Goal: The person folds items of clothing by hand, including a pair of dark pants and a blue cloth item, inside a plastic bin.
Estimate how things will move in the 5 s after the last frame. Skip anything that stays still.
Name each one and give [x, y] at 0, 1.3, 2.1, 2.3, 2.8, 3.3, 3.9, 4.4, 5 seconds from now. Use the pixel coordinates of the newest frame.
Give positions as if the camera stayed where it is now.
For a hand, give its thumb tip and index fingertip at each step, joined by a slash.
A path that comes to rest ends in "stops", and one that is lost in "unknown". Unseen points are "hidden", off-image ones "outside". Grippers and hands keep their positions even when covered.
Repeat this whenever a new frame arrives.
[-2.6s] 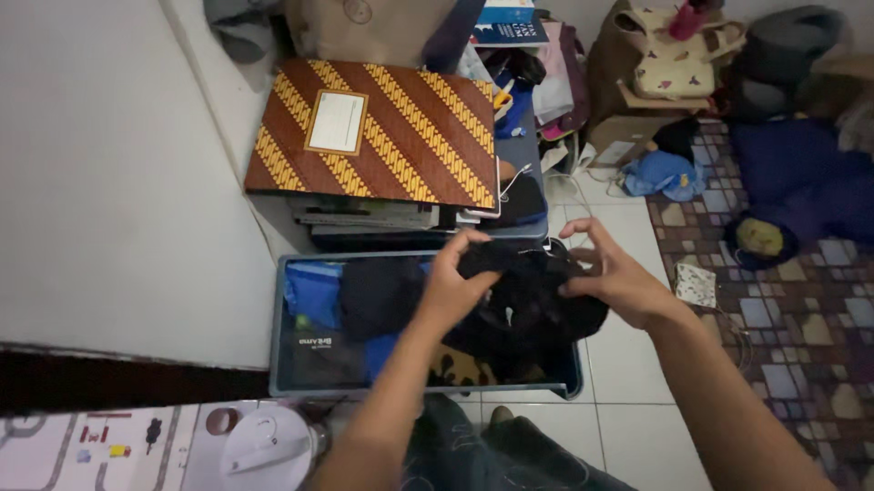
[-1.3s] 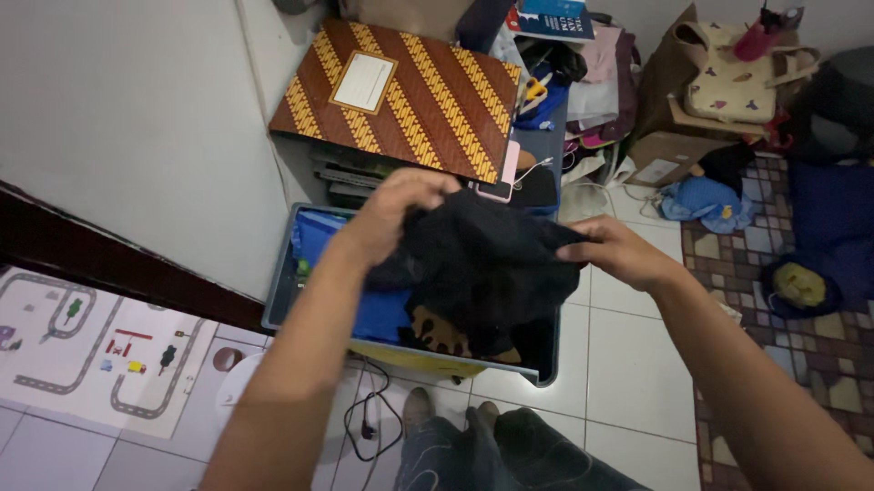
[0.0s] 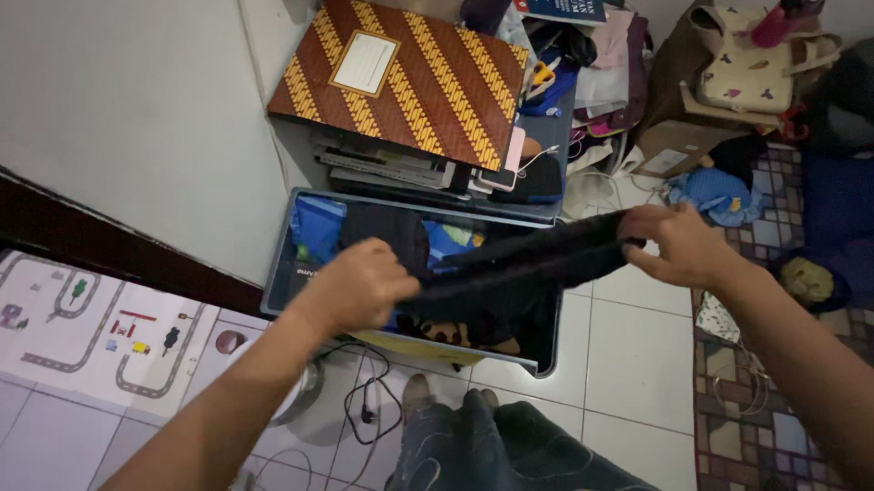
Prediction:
black underwear with white tag: [519, 270] [501, 213] [491, 237] [492, 236] [521, 204] [475, 216] [499, 222] [488, 208] [494, 232]
left hand: [392, 301]/[396, 296] [370, 179]/[373, 175] [354, 207]/[365, 206] [356, 213]/[383, 201] [377, 194]/[382, 217] [336, 125]/[349, 149] [363, 202]/[342, 195] [339, 186]/[343, 190] [362, 216]/[353, 209]
right hand: [630, 251]/[625, 236] [633, 200]/[614, 193] [622, 220]/[607, 214] [634, 201]/[610, 205] [674, 152]/[644, 144] [634, 174]/[630, 180] [629, 187]/[636, 195] [622, 197]/[631, 199] [610, 222]/[604, 208]

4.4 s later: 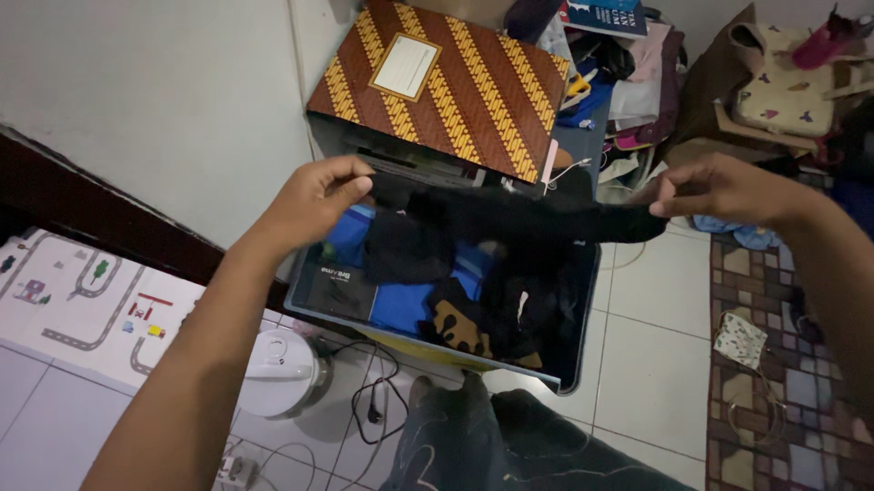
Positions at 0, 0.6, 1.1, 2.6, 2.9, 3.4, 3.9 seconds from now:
black underwear with white tag: [516, 215] [521, 240] [497, 317] [513, 311] [522, 259] [485, 321] [480, 331]
left hand: [368, 185]/[372, 190] [390, 216]/[381, 209] [407, 371]/[400, 359] [400, 321]/[390, 325] [410, 276]/[393, 269] [391, 371]/[394, 365] [405, 396]/[388, 386]
right hand: [655, 211]/[665, 214] [640, 236]/[635, 221] [592, 371]/[588, 350] [626, 292]/[632, 290] [634, 221]/[640, 217] [606, 357]/[603, 341] [597, 338]/[590, 332]

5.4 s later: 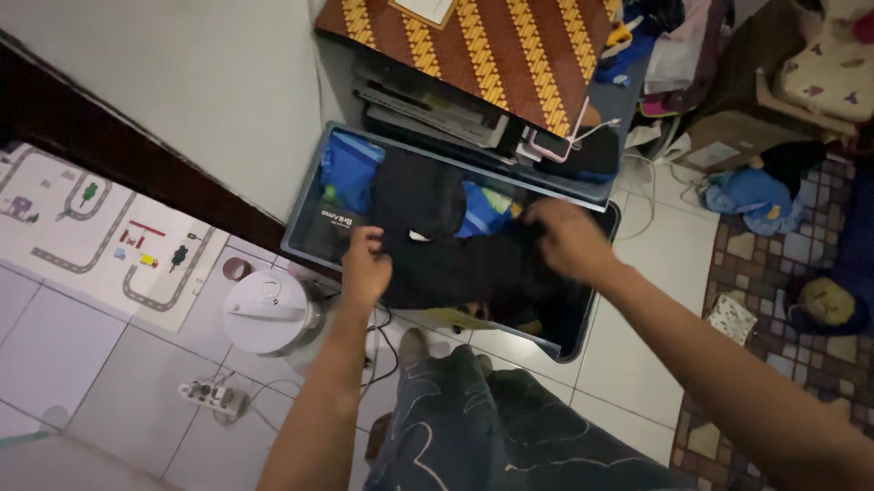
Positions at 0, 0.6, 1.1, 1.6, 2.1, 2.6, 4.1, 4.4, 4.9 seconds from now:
black underwear with white tag: [462, 269] [452, 276] [511, 171] [536, 265] [513, 269] [496, 333] [409, 163] [414, 168] [423, 173]
left hand: [381, 255]/[375, 231] [455, 299]/[464, 307] [475, 196]/[478, 185] [512, 281]/[505, 262] [486, 271]/[476, 274] [483, 292]/[493, 308] [442, 206]/[454, 166] [437, 210]/[452, 173] [475, 223]/[489, 200]
right hand: [549, 239]/[532, 220] [487, 266]/[480, 241] [554, 178]/[538, 145] [550, 297]/[554, 286] [540, 310]/[512, 268] [543, 351]/[500, 333] [519, 199]/[524, 188] [510, 255]/[539, 251] [554, 258]/[570, 234]

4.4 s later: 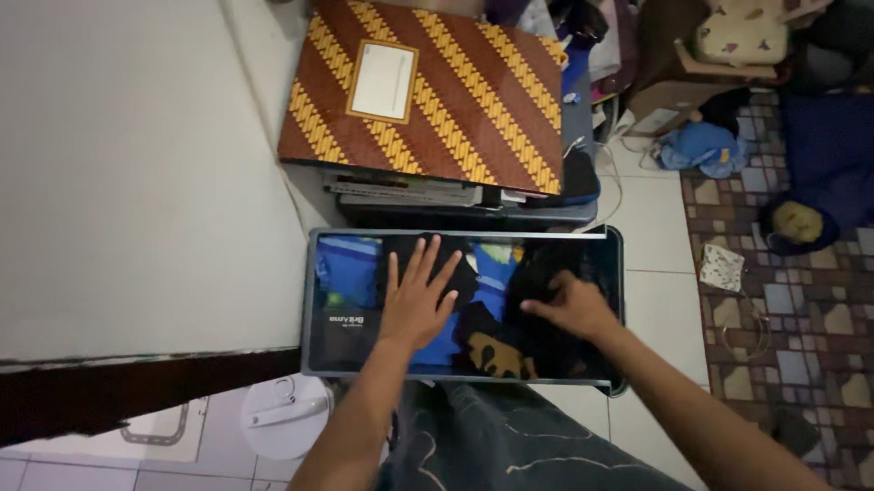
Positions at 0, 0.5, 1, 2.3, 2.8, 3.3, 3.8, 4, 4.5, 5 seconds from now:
black underwear with white tag: [426, 273] [466, 302] stops
blue-gray underwear: hidden hidden [598, 273] [593, 310] [632, 289] [578, 261] [571, 267] [573, 277] [576, 271] [568, 275]
left hand: [454, 293]/[457, 253] [503, 306]/[510, 278] [549, 355]/[546, 319] [572, 294]/[568, 271] [567, 287]/[589, 256] [487, 264]/[490, 236] [489, 263]/[478, 260] [472, 276]/[462, 282] [507, 291]/[489, 264] [454, 282]/[449, 261]
right hand: [533, 306]/[557, 290] [578, 298]/[585, 270] [597, 300]/[598, 293] [641, 323]/[634, 245] [684, 268]/[673, 237] [690, 228]/[680, 206] [650, 244]/[642, 237] [666, 254]/[665, 239] [687, 230]/[685, 217] [690, 242]/[694, 210]

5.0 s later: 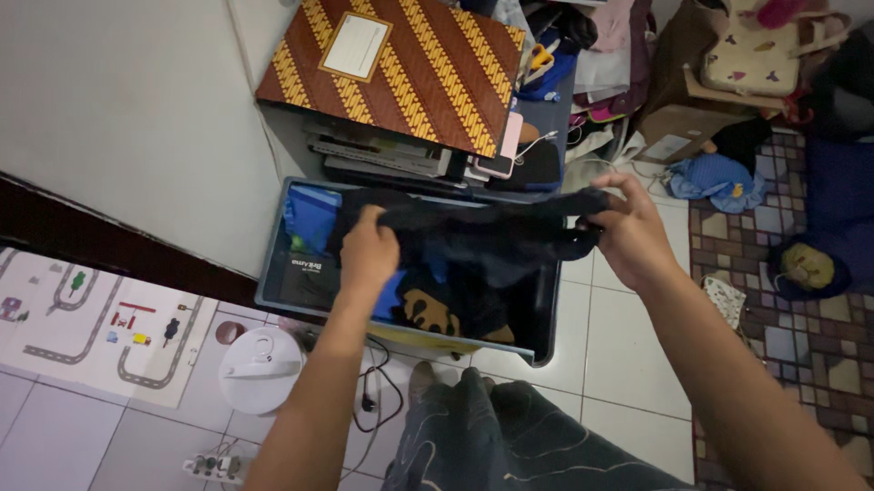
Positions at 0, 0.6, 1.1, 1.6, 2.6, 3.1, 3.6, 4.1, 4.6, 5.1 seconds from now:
blue-gray underwear: [485, 235] [498, 194] [494, 217] [470, 237] [503, 285] [502, 289] [509, 282] [512, 271] [505, 265] [484, 255]
left hand: [387, 230]/[390, 214] [390, 192]/[417, 155] [379, 204]/[414, 181] [367, 151]/[376, 155] [456, 306]/[444, 308] [460, 309]/[457, 315] [449, 279]/[453, 276] [491, 272]/[493, 280] [479, 262]/[491, 264] [454, 265]/[468, 240]
right hand: [591, 214]/[597, 184] [628, 172]/[628, 163] [609, 197]/[611, 184] [617, 235]/[608, 250] [584, 291]/[584, 281] [489, 357]/[496, 326] [486, 322]/[491, 321] [530, 247]/[532, 234] [495, 308]/[495, 292] [534, 282]/[468, 292]

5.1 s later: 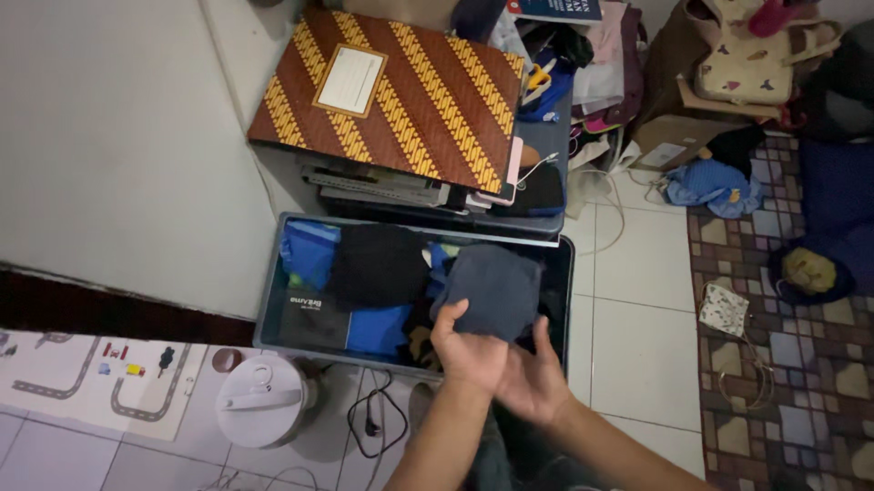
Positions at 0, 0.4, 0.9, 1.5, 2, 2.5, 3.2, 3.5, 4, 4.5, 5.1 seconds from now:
blue-gray underwear: [492, 289] [482, 302] [496, 331] [455, 336] [493, 345] [475, 352] [529, 333] [514, 355] [464, 334] [373, 264] [374, 257]
left hand: [461, 305]/[474, 275] [470, 328]/[466, 298] [469, 364]/[451, 348] [433, 341]/[424, 329] [488, 353]/[480, 341] [465, 354]/[461, 334] [538, 367]/[527, 337] [496, 316]/[490, 311] [444, 312]/[451, 287] [356, 247]/[341, 242] [403, 276]/[411, 235]
right hand: [545, 316]/[475, 326] [546, 290]/[509, 292] [539, 322]/[541, 315] [474, 373]/[461, 329] [502, 391]/[486, 348] [485, 390]/[491, 344] [531, 322]/[531, 316] [522, 338]/[518, 324] [489, 304]/[481, 287] [406, 260]/[411, 257] [497, 277]/[518, 265]

